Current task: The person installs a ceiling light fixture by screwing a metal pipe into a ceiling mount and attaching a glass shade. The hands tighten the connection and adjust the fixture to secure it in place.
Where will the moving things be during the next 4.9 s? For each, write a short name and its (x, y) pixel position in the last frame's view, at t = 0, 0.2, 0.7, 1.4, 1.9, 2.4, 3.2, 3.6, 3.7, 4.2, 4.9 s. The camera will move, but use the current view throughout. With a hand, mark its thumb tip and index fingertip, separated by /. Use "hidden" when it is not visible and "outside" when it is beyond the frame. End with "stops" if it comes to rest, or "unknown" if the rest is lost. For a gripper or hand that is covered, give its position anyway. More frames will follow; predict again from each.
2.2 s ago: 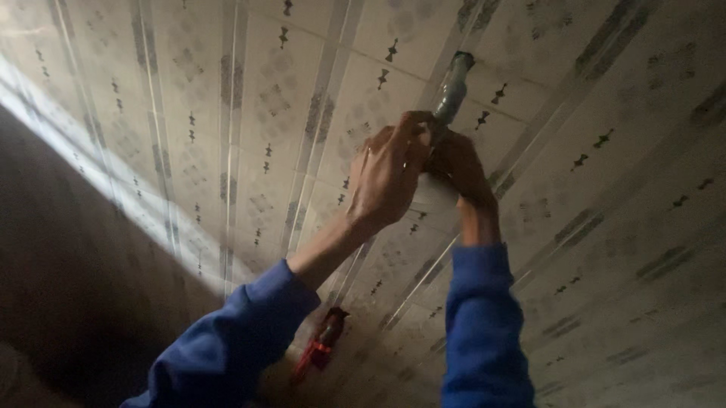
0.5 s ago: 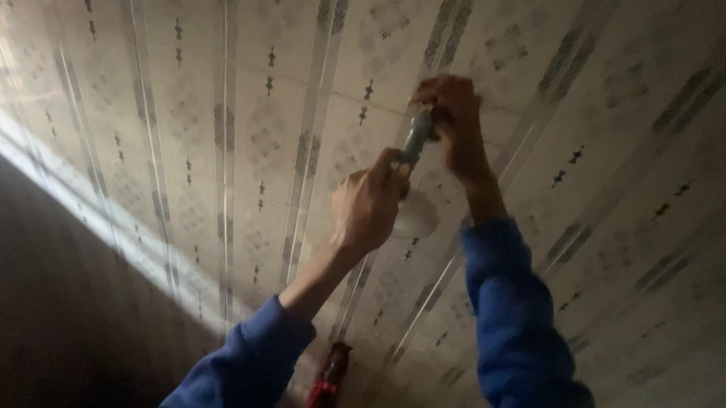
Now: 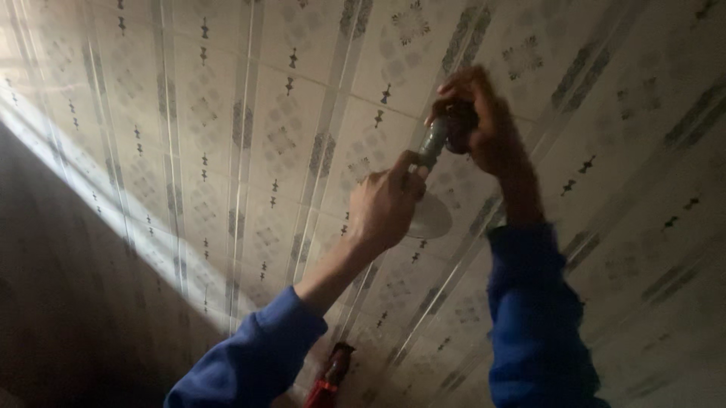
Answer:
dark crumpled cloth: (457, 125) (453, 112) (440, 93) (428, 117) (452, 167) (480, 146) (455, 130) (439, 138) (442, 143) (428, 194) (431, 173)
left hand: (424, 167)/(420, 159) (422, 166)/(419, 161) (422, 163)/(420, 158) (423, 166)/(421, 157) (424, 164)/(415, 148) (424, 165)/(418, 174) (430, 166)/(413, 130) (421, 169)/(406, 128) (420, 168)/(408, 130) (401, 158)/(412, 148) (400, 150)/(412, 146)
right hand: (463, 114)/(446, 96) (452, 90)/(433, 99) (440, 83)/(435, 83) (437, 111)/(435, 99) (450, 168)/(458, 145) (488, 137)/(487, 121) (461, 106)/(457, 89) (434, 120)/(435, 100) (431, 151)/(442, 110) (425, 193)/(440, 171) (443, 169)/(447, 155)

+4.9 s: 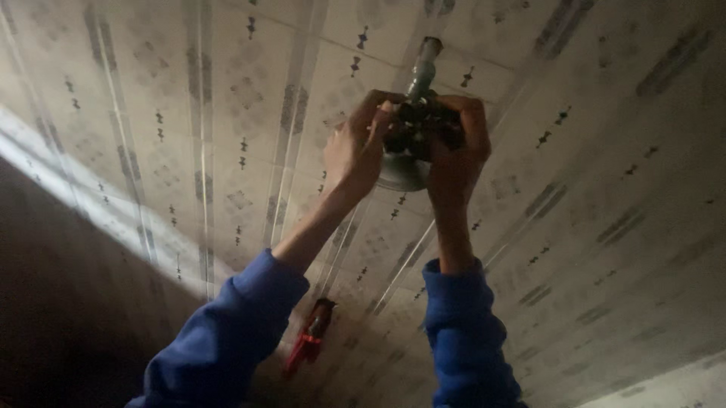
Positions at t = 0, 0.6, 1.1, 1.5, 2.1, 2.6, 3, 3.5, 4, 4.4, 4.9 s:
dark crumpled cloth: (420, 128) (408, 131) (418, 128) (417, 123) (440, 138) (434, 132) (395, 135) (412, 125) (392, 116) (423, 148) (441, 149)
left hand: (388, 103)/(398, 99) (381, 108)/(398, 97) (392, 107)/(394, 106) (412, 106)/(391, 80) (391, 103)/(400, 88) (389, 103)/(397, 94) (372, 107)/(390, 92) (406, 137)/(394, 86) (395, 82)/(397, 90) (424, 125)/(410, 108) (413, 146)/(416, 128)
right hand: (432, 123)/(437, 107) (413, 120)/(424, 105) (438, 123)/(444, 103) (439, 97)/(414, 91) (436, 125)/(446, 114) (434, 108)/(446, 99) (390, 128)/(389, 107) (400, 152)/(449, 87) (485, 204)/(507, 164) (441, 194)/(468, 161) (436, 164)/(455, 131)

